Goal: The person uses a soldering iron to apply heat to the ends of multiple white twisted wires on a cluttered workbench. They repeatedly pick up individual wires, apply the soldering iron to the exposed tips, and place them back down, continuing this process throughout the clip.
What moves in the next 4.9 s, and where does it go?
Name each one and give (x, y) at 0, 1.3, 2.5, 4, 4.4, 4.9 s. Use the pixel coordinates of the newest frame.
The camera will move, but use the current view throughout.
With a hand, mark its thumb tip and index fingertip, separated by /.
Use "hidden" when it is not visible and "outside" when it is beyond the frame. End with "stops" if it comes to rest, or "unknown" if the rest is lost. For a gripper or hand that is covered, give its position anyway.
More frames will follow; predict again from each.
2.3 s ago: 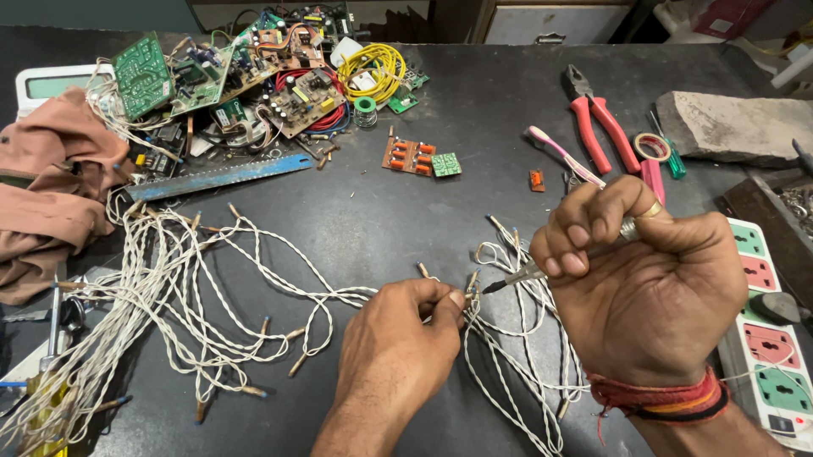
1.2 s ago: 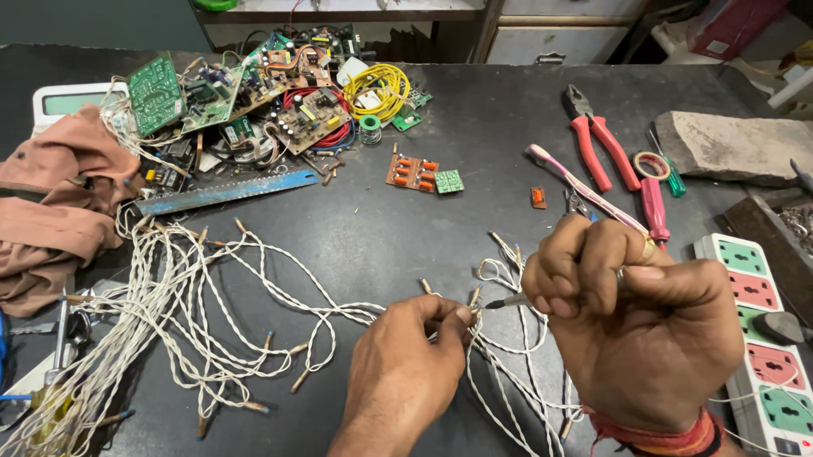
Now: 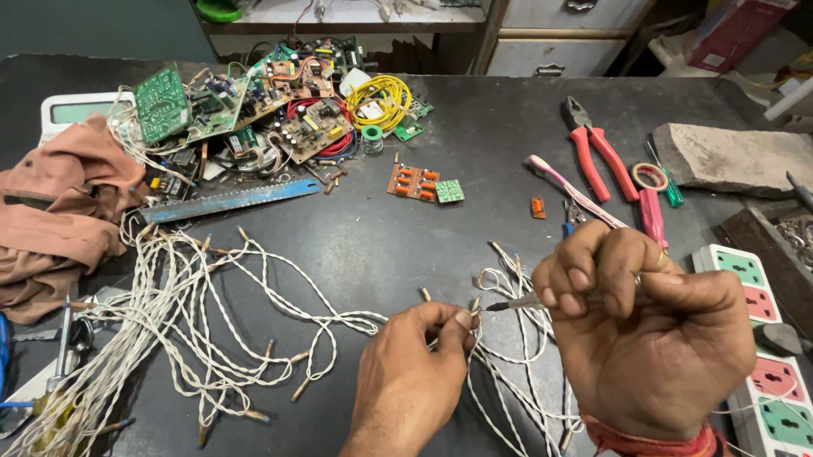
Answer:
clear-handled tester screwdriver: (561, 297) (557, 297) (549, 307) (545, 316) (550, 308) (567, 354)
white twisted-wire string lights: (474, 325) (463, 306) (462, 316) (466, 307) (470, 306) (471, 312)
left hand: (464, 313)/(463, 324) (454, 290)/(455, 286) (459, 331)/(437, 323) (455, 307)/(451, 302) (463, 293)/(462, 290) (409, 324)/(414, 283)
right hand: (685, 277)/(632, 316) (498, 286)/(486, 289) (491, 290)/(488, 302) (476, 312)/(474, 304) (483, 301)/(473, 295) (550, 264)/(535, 270)

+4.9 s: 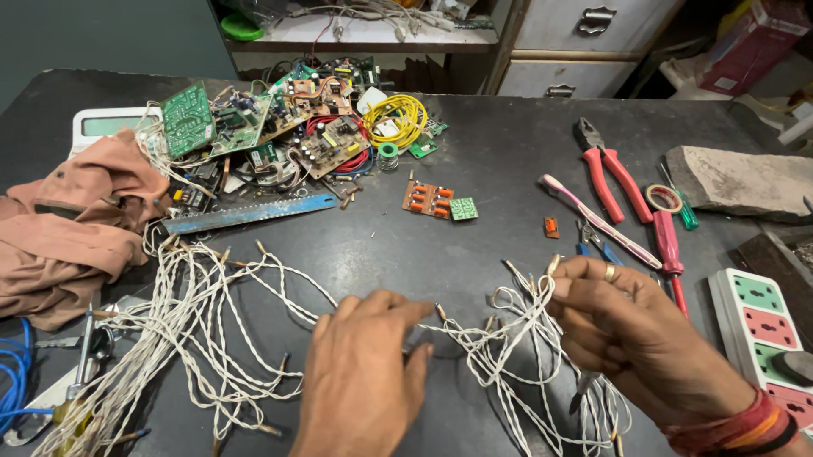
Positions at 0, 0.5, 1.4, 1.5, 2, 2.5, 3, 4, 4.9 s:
clear-handled tester screwdriver: (587, 378) (624, 387) hidden hidden hidden hidden (548, 381) (592, 356) (586, 356)
white twisted-wire string lights: (489, 333) (466, 320) (390, 339) (389, 342) (440, 390) (447, 377) (475, 331) (497, 335) (498, 336)
left hand: (428, 343)/(433, 303) (418, 286)/(409, 270) (343, 332)/(336, 317) (348, 346)/(344, 328) (382, 365)/(385, 333) (417, 358)/(414, 346) (461, 336)/(460, 325) (488, 340)/(484, 324) (488, 344)/(482, 329)
right hand: (568, 287)/(553, 293) (567, 298)/(561, 318) (454, 338)/(429, 307) (459, 343)/(440, 324) (539, 403)/(531, 383) (472, 409)/(458, 389) (486, 369)/(473, 380) (523, 332)/(519, 324) (521, 329)/(519, 326)

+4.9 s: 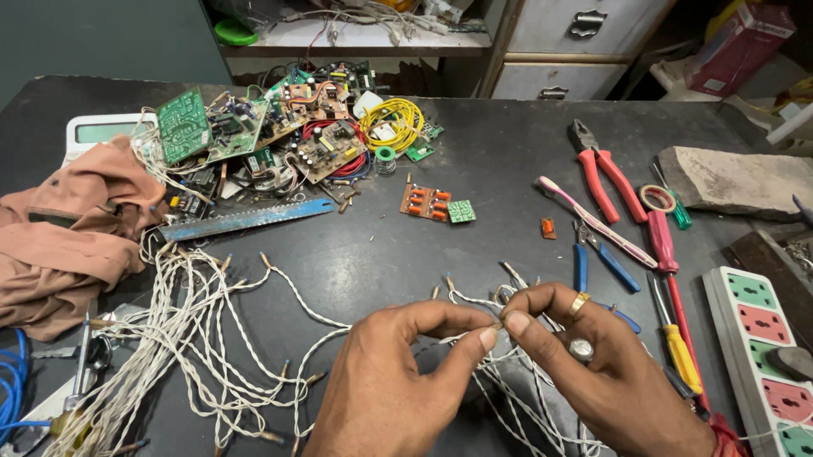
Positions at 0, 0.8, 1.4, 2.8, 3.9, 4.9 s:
clear-handled tester screwdriver: (579, 350) (587, 320) (580, 322) (570, 333) (567, 337) (570, 309)
white twisted-wire string lights: (493, 333) (486, 351) (485, 353) (488, 355) (488, 356) (488, 344)
left hand: (483, 341)/(477, 327) (476, 356)/(474, 350) (476, 359)/(474, 350) (476, 361)/(475, 356) (477, 363)/(476, 361) (482, 353)/(474, 350)
right hand: (516, 326)/(513, 323) (706, 296)/(634, 297) (699, 303)/(622, 301) (672, 329)/(603, 317) (651, 325)/(589, 321) (683, 277)/(631, 295)

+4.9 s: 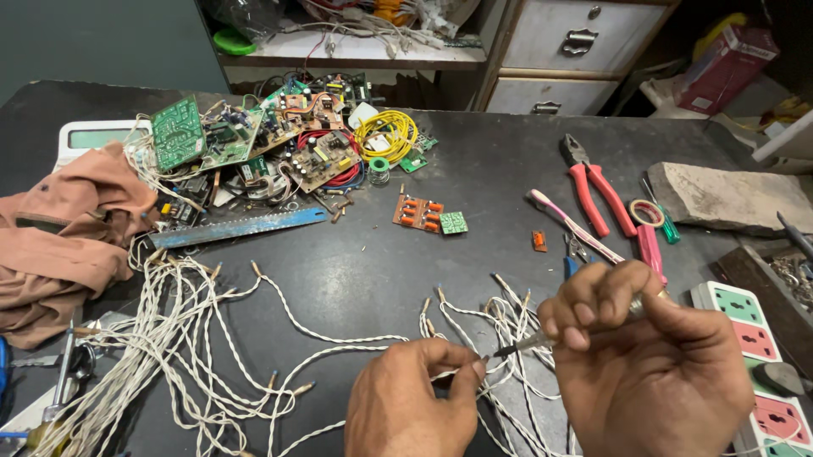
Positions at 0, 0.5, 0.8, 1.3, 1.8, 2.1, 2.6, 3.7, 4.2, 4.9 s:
clear-handled tester screwdriver: (565, 330) (563, 309) (554, 298) (552, 297) (548, 297) (550, 301) (550, 315) (598, 314) (556, 339) (564, 339)
white twisted-wire string lights: (484, 363) (459, 336) (447, 317) (442, 308) (442, 305) (441, 305) (445, 317) (460, 325) (475, 322) (492, 328)
left hand: (478, 372)/(470, 369) (453, 337)/(444, 327) (447, 315)/(436, 312) (444, 304)/(430, 298) (439, 302)/(428, 299) (437, 301)/(426, 298) (440, 321)/(429, 314) (462, 300)/(455, 294) (466, 327)/(463, 314) (489, 336)/(480, 324)
right hand: (675, 300)/(625, 317) (678, 291)/(607, 279) (665, 281)/(581, 264) (662, 297)/(592, 282) (652, 295)/(589, 284) (667, 307)/(593, 297) (654, 316)/(577, 315) (565, 289)/(562, 289) (500, 336)/(490, 314) (513, 332)/(512, 325)

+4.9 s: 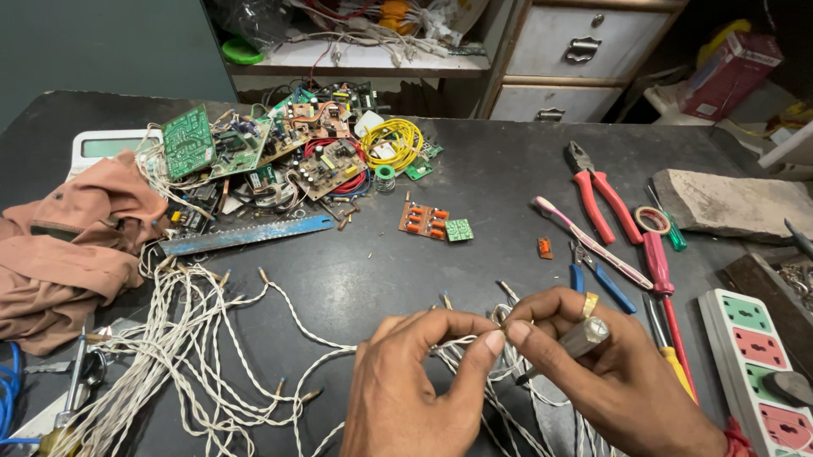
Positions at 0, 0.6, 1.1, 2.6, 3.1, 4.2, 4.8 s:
clear-handled tester screwdriver: (572, 347) (571, 340) (638, 308) (598, 330) (585, 340) (577, 350) (567, 340)
white twisted-wire string lights: (499, 335) (495, 338) (479, 338) (476, 339) (475, 341) (477, 341) (458, 325)
left hand: (497, 343)/(487, 331) (480, 351)/(472, 336) (470, 340)/(461, 334) (470, 344)/(459, 336) (472, 345)/(460, 334) (478, 327)/(466, 321) (456, 315)/(446, 316)
right hand: (520, 339)/(519, 331) (537, 317)/(531, 317) (770, 291)/(687, 312) (715, 333)/(633, 327) (683, 347)/(606, 340) (661, 350)/(600, 345) (675, 364)/(603, 343)

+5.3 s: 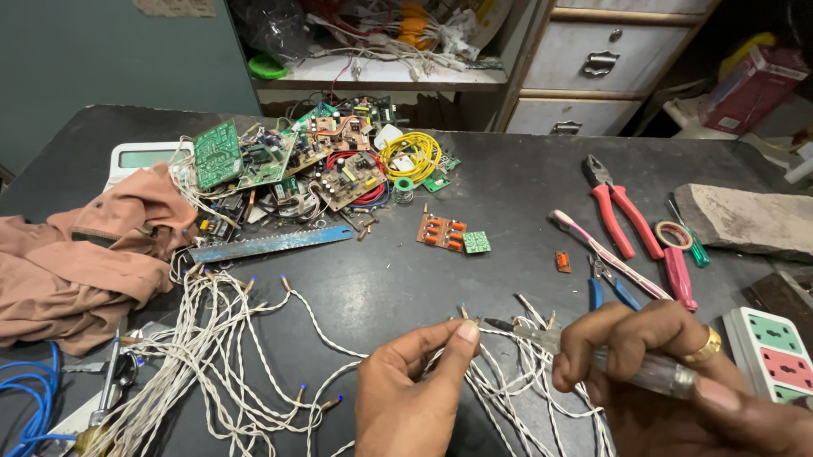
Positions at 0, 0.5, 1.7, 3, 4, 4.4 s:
clear-handled tester screwdriver: (594, 354) (591, 354) (592, 353) (580, 344) (561, 329) (558, 326)
right hand: (713, 383)/(629, 358) (715, 392)/(626, 360) (684, 351)/(626, 349) (631, 359)/(614, 362) (570, 368)/(572, 371) (572, 367)/(569, 371)

